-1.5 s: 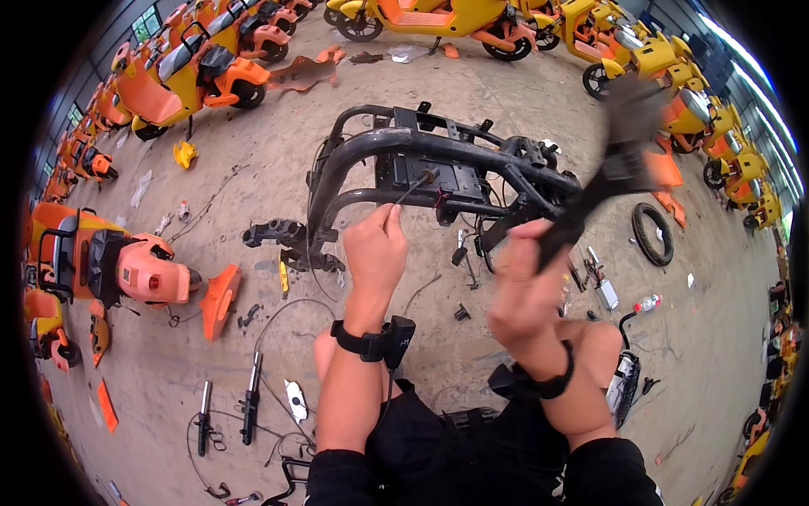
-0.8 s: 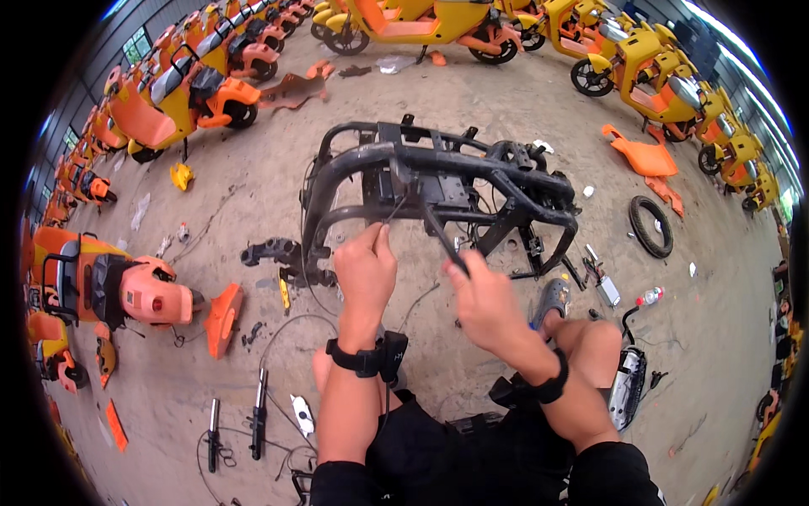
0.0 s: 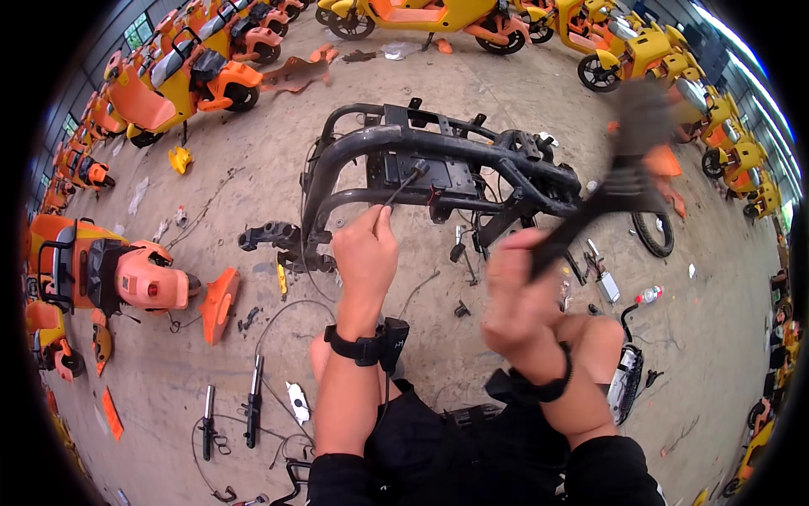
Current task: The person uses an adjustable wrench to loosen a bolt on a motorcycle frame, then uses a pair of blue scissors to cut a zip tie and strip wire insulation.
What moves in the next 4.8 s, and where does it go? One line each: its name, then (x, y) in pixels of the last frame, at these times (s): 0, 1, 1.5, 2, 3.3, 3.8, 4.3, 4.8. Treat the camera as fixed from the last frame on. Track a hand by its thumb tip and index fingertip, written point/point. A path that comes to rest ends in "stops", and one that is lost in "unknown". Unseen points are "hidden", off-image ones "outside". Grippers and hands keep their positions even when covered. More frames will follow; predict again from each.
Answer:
black adjustable wrench: (604, 196) (627, 160) (635, 163) (547, 137) (437, 214) (479, 184) (535, 175) (484, 272)
right hand: (489, 251)/(482, 244) (504, 238)/(506, 220) (520, 238)/(513, 224) (496, 239)/(490, 231) (454, 262)/(456, 256) (465, 254)/(465, 242) (466, 244)/(470, 229) (479, 310)/(480, 306)

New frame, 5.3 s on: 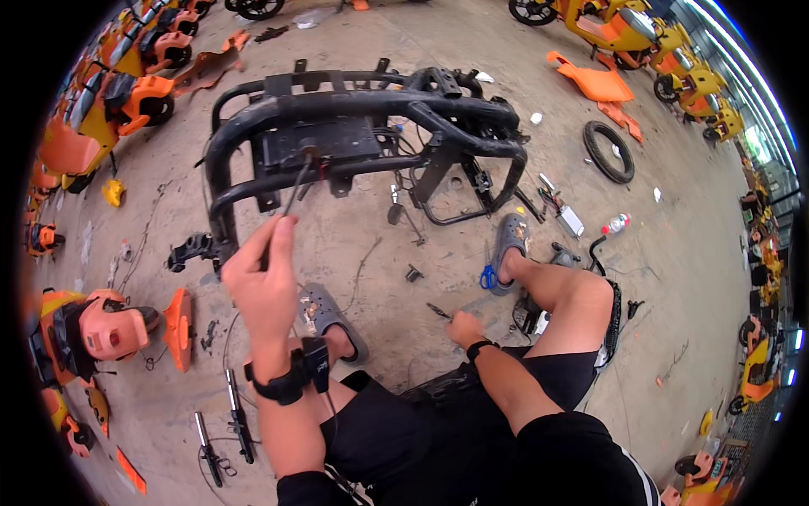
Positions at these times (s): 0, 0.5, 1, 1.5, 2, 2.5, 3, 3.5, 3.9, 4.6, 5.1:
blue-handled scissors: (488, 278) (488, 265) (484, 282) (484, 282) (484, 282) (484, 282) (484, 282) (484, 282) (482, 276) (443, 278) (400, 281)
dark cable with cylindrical plug: (296, 190) (310, 215) (316, 180) (371, 191) (382, 194) (390, 200) (380, 212) (312, 184) hidden hidden hidden
left hand: (284, 223)/(284, 216) (287, 257)/(290, 230) (309, 218)/(308, 205) (355, 225)/(357, 213) (366, 222)/(366, 209) (374, 222)/(375, 214) (371, 227)/(370, 219) (299, 221)/(304, 206) (251, 243)/(255, 229) (284, 218)/(280, 216) (300, 213)/(295, 204)
right hand: (446, 325)/(453, 323) (476, 285)/(479, 285) (497, 273)/(511, 253) (438, 183)/(436, 146) (516, 236)/(519, 202) (527, 252)/(531, 224) (547, 259)/(552, 234) (492, 242)/(487, 246) (484, 287)/(486, 287) (465, 326)/(472, 327) (400, 290)/(408, 292)

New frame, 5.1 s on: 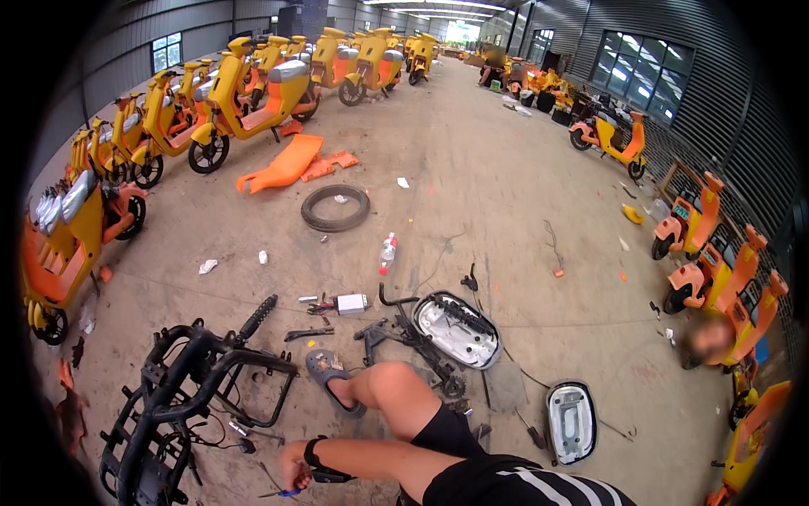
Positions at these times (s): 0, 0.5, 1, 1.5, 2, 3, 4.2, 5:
blue-handled scissors: (283, 492) (233, 501) (225, 498) outside (251, 500) (240, 494) (252, 495) (256, 497)
dark cable with cylindrical plug: hidden hidden hidden hidden (211, 504) (224, 497) (230, 501) outside
right hand: (295, 493)/(300, 488) outside outside outside outside/(262, 501) (266, 498)/(262, 503) outside/(275, 501) outside/(282, 499)

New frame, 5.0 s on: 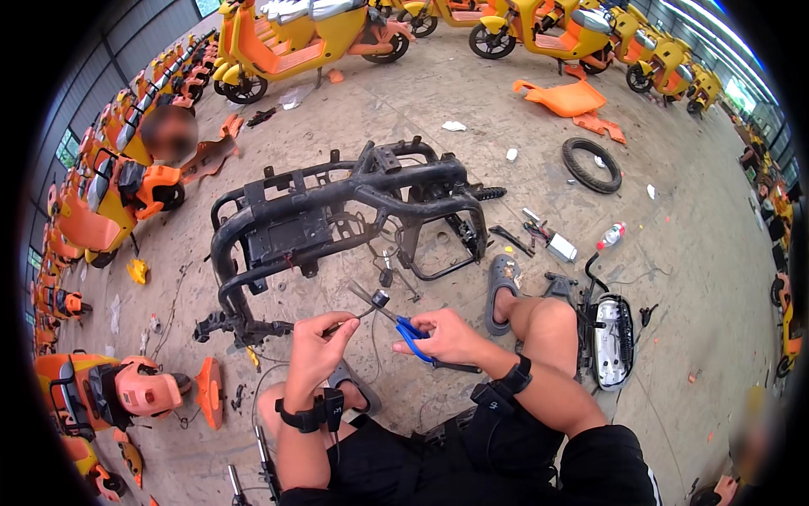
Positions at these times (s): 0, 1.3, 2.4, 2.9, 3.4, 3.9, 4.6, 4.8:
dark cable with cylindrical plug: (365, 314) (381, 306) (374, 310) (377, 309) (377, 302) stops
left hand: (355, 323)/(352, 319) (372, 314)/(370, 312) (366, 317)/(360, 318) (371, 321)/(364, 319) (369, 314)/(364, 312) stops
right hand: (397, 348)/(409, 341) (396, 343)/(411, 352) (390, 343)/(414, 342) (382, 337)/(397, 350) (391, 337)/(412, 339) (393, 335)/(422, 337) (397, 330)/(419, 330) (401, 324)/(421, 323)

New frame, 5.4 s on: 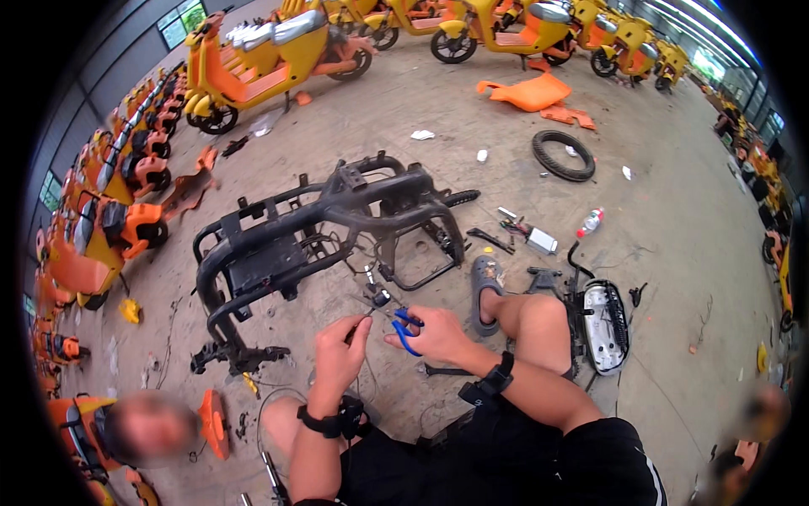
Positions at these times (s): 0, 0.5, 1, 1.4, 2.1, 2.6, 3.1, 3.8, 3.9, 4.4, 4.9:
dark cable with cylindrical plug: (370, 311) (370, 312) (368, 311) (362, 312) (361, 309) (350, 307) (347, 307) (357, 315) (356, 314) (357, 309) (350, 319)
left hand: (367, 322)/(363, 320) (368, 320)/(364, 318) (364, 321)/(363, 319) (359, 318)/(360, 320) (352, 314)/(359, 321) (336, 310)/(351, 327) (335, 312)/(345, 332) (349, 319)/(362, 328) (350, 320)/(361, 324) (353, 320)/(353, 317) (341, 332)/(338, 326)
right hand: (388, 339)/(409, 329) (390, 342)/(420, 343) (388, 344)/(411, 340) (388, 347)/(413, 357) (388, 348)/(404, 356) (392, 351)/(403, 372) (394, 349)/(407, 372) (386, 363)/(412, 352) (386, 360)/(414, 345) (383, 345)/(405, 355) (392, 358)/(410, 353)

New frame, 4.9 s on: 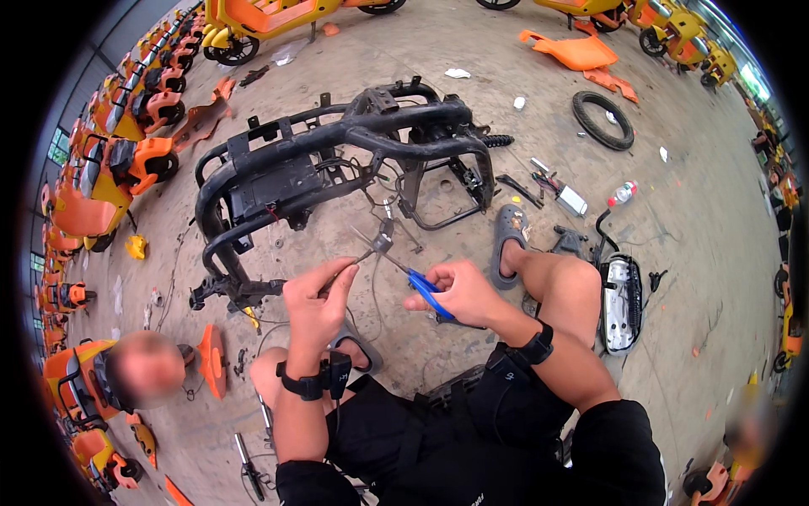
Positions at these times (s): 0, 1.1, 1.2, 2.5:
blue-handled scissors: (412, 275) (411, 289) (411, 290) (431, 262)
dark cable with cylindrical plug: (364, 256) (386, 277) (386, 277) (334, 267)
left hand: (353, 269)/(350, 262) (378, 288)/(377, 281) (380, 288)/(378, 282) (323, 269)/(341, 274)
right hand: (407, 305)/(427, 300) (406, 321)/(381, 304) (404, 322)/(382, 305) (411, 283)/(402, 279)

